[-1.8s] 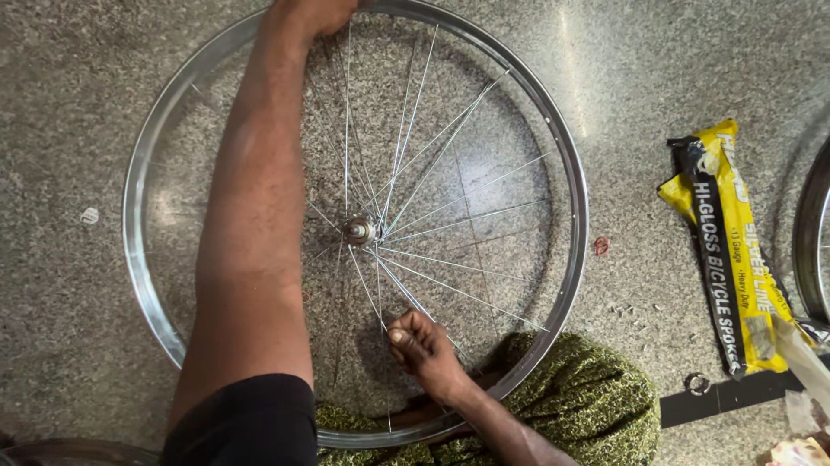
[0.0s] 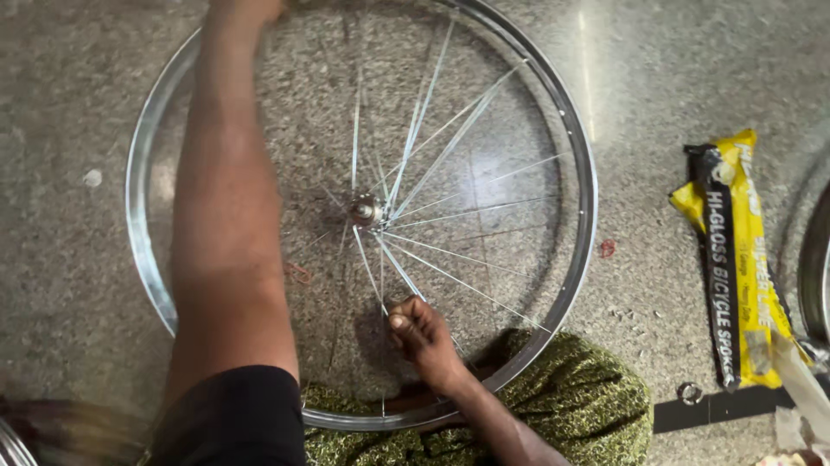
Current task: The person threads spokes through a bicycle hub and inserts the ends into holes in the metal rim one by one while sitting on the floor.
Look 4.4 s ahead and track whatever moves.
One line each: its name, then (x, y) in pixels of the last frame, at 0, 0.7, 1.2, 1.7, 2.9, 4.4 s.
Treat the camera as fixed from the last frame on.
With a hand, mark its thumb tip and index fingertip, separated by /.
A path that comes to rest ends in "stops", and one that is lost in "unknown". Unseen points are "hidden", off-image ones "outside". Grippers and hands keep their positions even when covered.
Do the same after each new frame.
bicycle wheel with chrome rim, hub and spokes: (364, 211) (378, 210) (376, 215) (379, 218) (380, 199) (383, 208)
right hand: (394, 317)/(400, 328) (405, 318)/(404, 328) (410, 320)/(411, 330) (416, 321)/(419, 334) (415, 308)/(417, 315) (424, 299)/(428, 307)

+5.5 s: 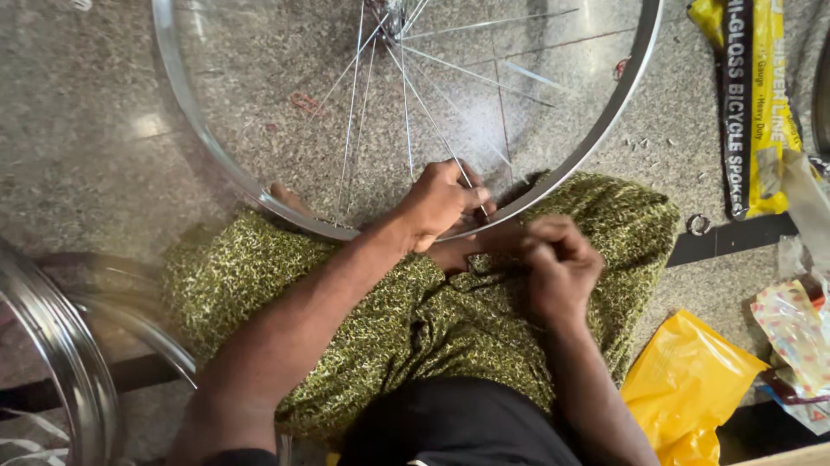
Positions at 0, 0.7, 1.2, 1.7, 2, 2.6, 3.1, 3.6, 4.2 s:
bicycle wheel with chrome rim, hub and spokes: (396, 26) (383, 27) (377, 24) (380, 24) (374, 24) (379, 27) (367, 19) (367, 28) (364, 18)
left hand: (484, 192)/(483, 191) (488, 194)/(481, 194) (487, 194)/(475, 210) (489, 186)/(479, 202) (486, 186)/(475, 201) (470, 178)/(456, 182) (481, 202)/(476, 204) (476, 189)/(468, 197) (480, 194)/(470, 201)
right hand: (539, 244)/(539, 235) (501, 226)/(513, 230) (498, 225)/(502, 230) (499, 214)/(502, 215) (491, 213)/(489, 216) (484, 210)/(497, 204) stops

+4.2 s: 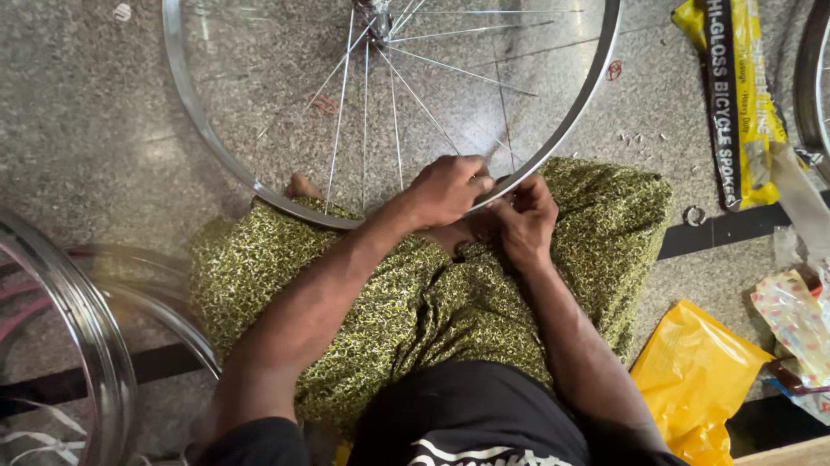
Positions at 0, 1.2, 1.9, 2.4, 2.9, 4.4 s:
bicycle wheel with chrome rim, hub and spokes: (380, 26) (376, 22) (315, 5) (342, 16) (343, 19) (362, 2)
left hand: (490, 186)/(480, 194) (489, 183)/(475, 193) (436, 133)/(422, 152) (449, 167)/(435, 177) (465, 194)/(460, 202) (412, 67)/(404, 74)
right hand: (491, 200)/(507, 192) (482, 198)/(499, 185) (453, 176)/(464, 162) (458, 201)/(470, 186) (470, 198)/(480, 187) outside/(400, 11)

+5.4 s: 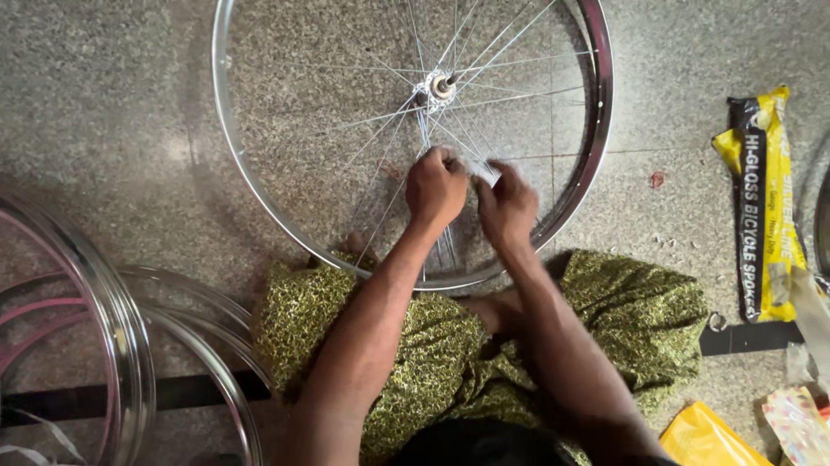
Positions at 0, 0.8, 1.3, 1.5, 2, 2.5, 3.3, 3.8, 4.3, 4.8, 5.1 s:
bicycle wheel with chrome rim, hub and spokes: (433, 88) (434, 94) (430, 89) (433, 87) (434, 87) (419, 85) (411, 88) (405, 94) (403, 96) (406, 88) (407, 86)
left hand: (460, 160)/(452, 158) (475, 163)/(457, 151) (462, 168)/(459, 159) (465, 172)/(463, 165) (476, 171)/(469, 182) (469, 239)/(467, 241) (508, 225)/(508, 238) (513, 228)/(509, 243) (515, 228)/(502, 245) (513, 225)/(507, 241) (512, 228)/(508, 234)
right hand: (475, 180)/(486, 169) (493, 176)/(506, 179) (490, 180)/(497, 176) (511, 155)/(522, 148) (471, 236)/(477, 221) (576, 218)/(570, 202) (580, 234)/(575, 223) (534, 264)/(532, 255) (522, 266)/(529, 266) (518, 252)/(527, 256) (522, 250)/(535, 250)

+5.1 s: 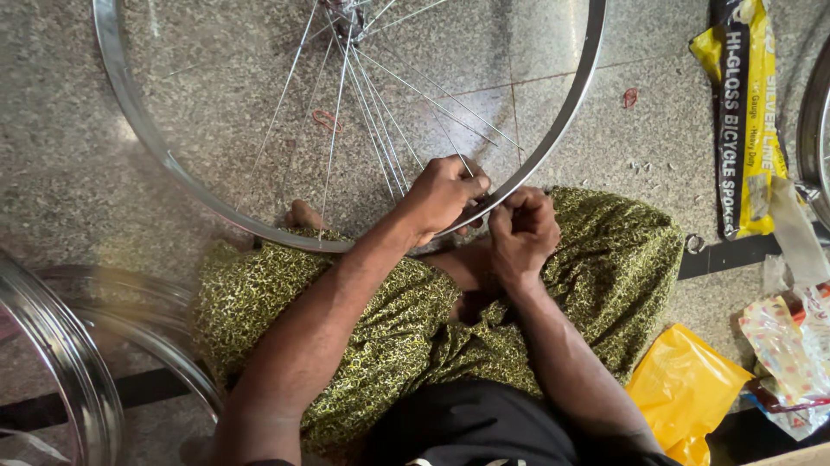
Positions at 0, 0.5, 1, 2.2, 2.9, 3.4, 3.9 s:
left hand: (487, 180)/(484, 187) (481, 168)/(484, 184) (485, 170)/(484, 186) (484, 174)/(469, 174) (490, 187)/(474, 195) (487, 186)/(468, 199) (494, 184)/(475, 194)
right hand: (501, 203)/(514, 202) (505, 197)/(506, 196) (498, 204)/(505, 203) (490, 203)/(504, 197) (488, 202)/(501, 197) (485, 202)/(495, 195) (488, 205)/(500, 200)

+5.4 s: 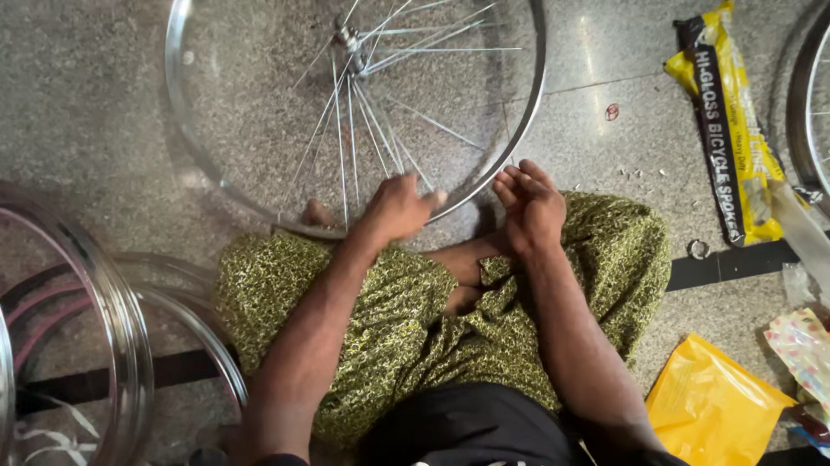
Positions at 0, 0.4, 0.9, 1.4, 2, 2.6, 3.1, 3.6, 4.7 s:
bicycle wheel with chrome rim, hub and spokes: (351, 49) (355, 46) (349, 54) (353, 56) (367, 60) (367, 61) (373, 60) (373, 58) (364, 58)
left hand: (438, 194)/(418, 195) (467, 169)/(467, 178) (462, 183)/(455, 181) (458, 179)/(450, 179) (466, 189)/(460, 189) (470, 184)/(462, 185) (474, 184)/(467, 185) (476, 184)/(471, 200) (470, 187)/(469, 204)
right hand: (530, 177)/(524, 162) (534, 169)/(523, 165) (505, 197)/(507, 197) (477, 210)/(478, 209) (480, 215)/(484, 220) (481, 214)/(482, 216) (488, 210)/(492, 216) (483, 215)/(489, 218) (476, 216)/(481, 219)

